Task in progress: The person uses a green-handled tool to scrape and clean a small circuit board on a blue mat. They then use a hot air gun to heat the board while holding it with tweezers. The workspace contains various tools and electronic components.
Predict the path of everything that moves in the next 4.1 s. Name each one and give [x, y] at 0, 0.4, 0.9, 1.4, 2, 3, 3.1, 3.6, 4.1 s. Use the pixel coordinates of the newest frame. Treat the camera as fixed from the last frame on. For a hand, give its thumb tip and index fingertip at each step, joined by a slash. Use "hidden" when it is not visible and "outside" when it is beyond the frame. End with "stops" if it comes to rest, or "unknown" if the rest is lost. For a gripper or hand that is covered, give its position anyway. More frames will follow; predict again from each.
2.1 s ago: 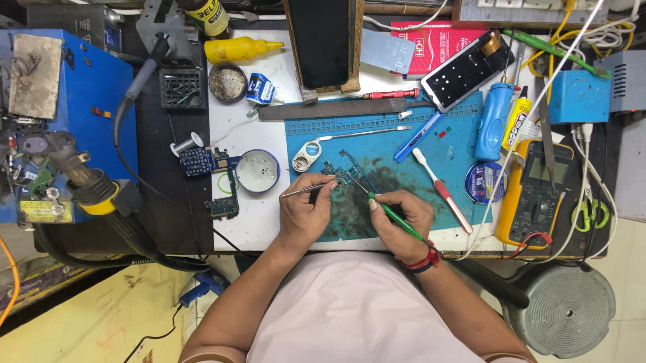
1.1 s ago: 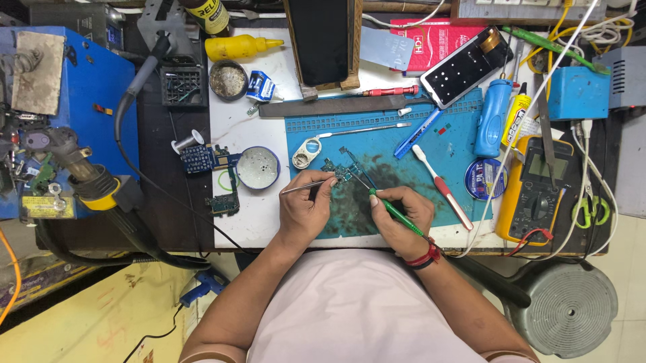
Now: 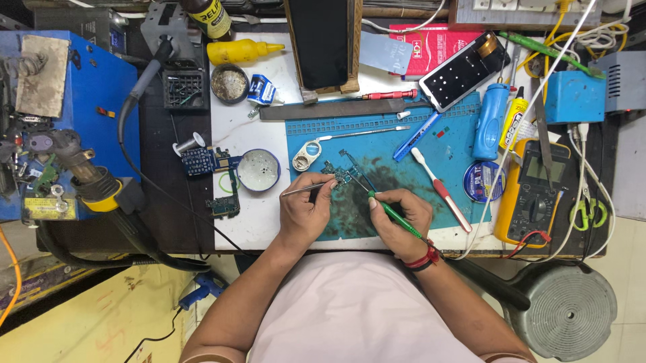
green-handled soldering tool: [392, 214] [392, 212] [392, 212] [392, 212] [397, 212] [423, 230] [424, 235] [420, 233] [386, 200]
right hand: [373, 200]/[378, 196] [373, 200]/[378, 196] [374, 199]/[378, 196] [373, 200]/[377, 197] [379, 198]/[384, 195] [405, 213]/[410, 209] [408, 221]/[412, 217] [399, 214]/[401, 200] [367, 190]/[375, 181]

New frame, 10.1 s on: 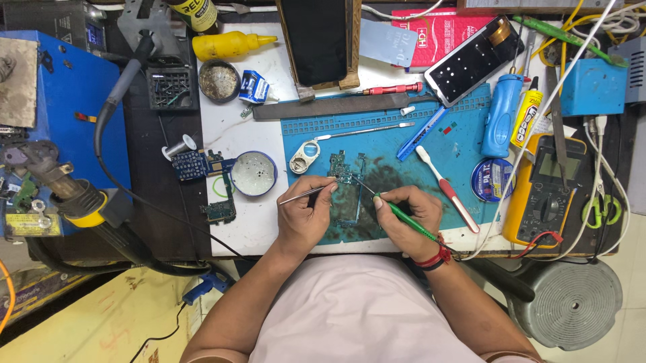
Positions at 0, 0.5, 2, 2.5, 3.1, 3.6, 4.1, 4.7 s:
green-handled soldering tool: [400, 213] [399, 213] [400, 213] [401, 212] [400, 213] [408, 213] [420, 196] [425, 226]
right hand: [378, 200]/[384, 198] [378, 199]/[384, 198] [379, 198]/[385, 196] [379, 198]/[385, 197] [379, 198]/[384, 196] [387, 196]/[392, 194] [396, 175]/[403, 174] [400, 206]/[409, 207]

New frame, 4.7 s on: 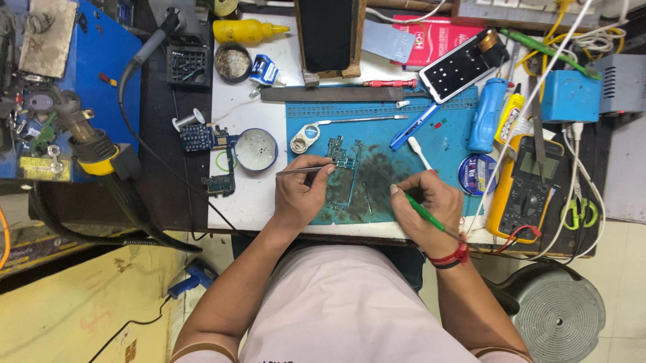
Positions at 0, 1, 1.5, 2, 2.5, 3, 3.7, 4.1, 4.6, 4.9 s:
green-handled soldering tool: [419, 208] [417, 210] [407, 211] [406, 187] [409, 188] [405, 188] stops
metal tweezers: [304, 169] [323, 88] stops
white folding magnifier loupe: [305, 138] [315, 136] [336, 159] [343, 167] [342, 165] stops
left hand: [332, 167]/[329, 163] [325, 152]/[305, 124] [337, 172]/[330, 145] [347, 178]/[343, 157] stops
right hand: [396, 188]/[404, 190] [402, 191]/[408, 188] [397, 196]/[399, 193] [388, 174]/[396, 167] [391, 172]/[392, 178] [386, 172]/[389, 180] stops

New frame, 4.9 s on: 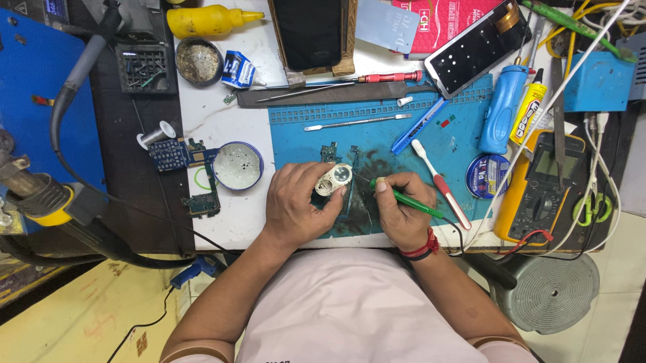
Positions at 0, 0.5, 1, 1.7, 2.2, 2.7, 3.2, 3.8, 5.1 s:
green-handled soldering tool: [403, 198] [403, 198] [404, 195] [416, 225] [429, 216] [397, 132] [371, 87] [377, 92] [395, 231]
metal tweezers: [305, 93] [305, 93] [305, 93] [305, 93] [305, 93] [305, 93] [311, 87] [308, 83] [255, 192]
small teal circuit board: [341, 171] [341, 171] [341, 171] [341, 171] [347, 166] [343, 161] [342, 159] [342, 154] [328, 155]
white folding magnifier loupe: [333, 180] [334, 180] [335, 179] [322, 137] [302, 122] stops
left hand: [341, 189]/[332, 167] [341, 189]/[332, 168] [340, 188]/[332, 167] [331, 151]/[327, 123] [333, 176]/[337, 147] [335, 179]/[325, 154] [334, 177]/[326, 156] [333, 175]/[326, 158] [282, 188]/[278, 176]
right hand: [381, 181]/[384, 185] [381, 180]/[384, 185] [383, 179]/[386, 183] [400, 199]/[405, 197] [411, 191]/[417, 182] [386, 132]/[397, 98] [361, 78]/[368, 44] [364, 77]/[367, 64] [351, 231]/[382, 218]

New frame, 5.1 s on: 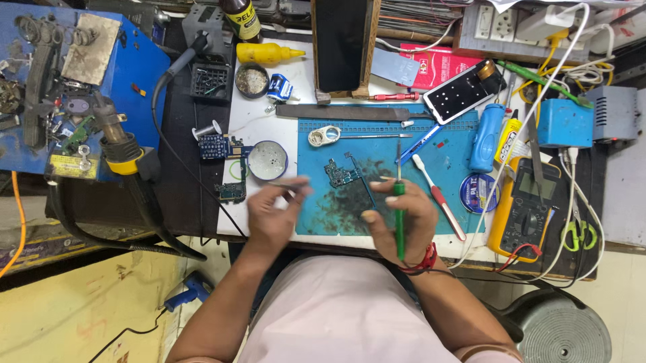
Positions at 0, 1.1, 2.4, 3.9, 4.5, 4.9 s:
green-handled soldering tool: [400, 212] [415, 193] [406, 193] [391, 205] [386, 211] [387, 214]
metal tweezers: [285, 187] [229, 156] [237, 156] [299, 168] [308, 173] [313, 175]
left hand: [305, 190]/[304, 179] [259, 151]/[255, 148] [261, 148]/[258, 148] [322, 169]/[319, 167] [331, 173]/[328, 169] [334, 176]/[331, 170]
right hand: [363, 215]/[389, 199] [398, 187]/[408, 174] [397, 194]/[405, 169] [377, 190]/[380, 177] [369, 195]/[377, 190] [369, 197]/[377, 194]

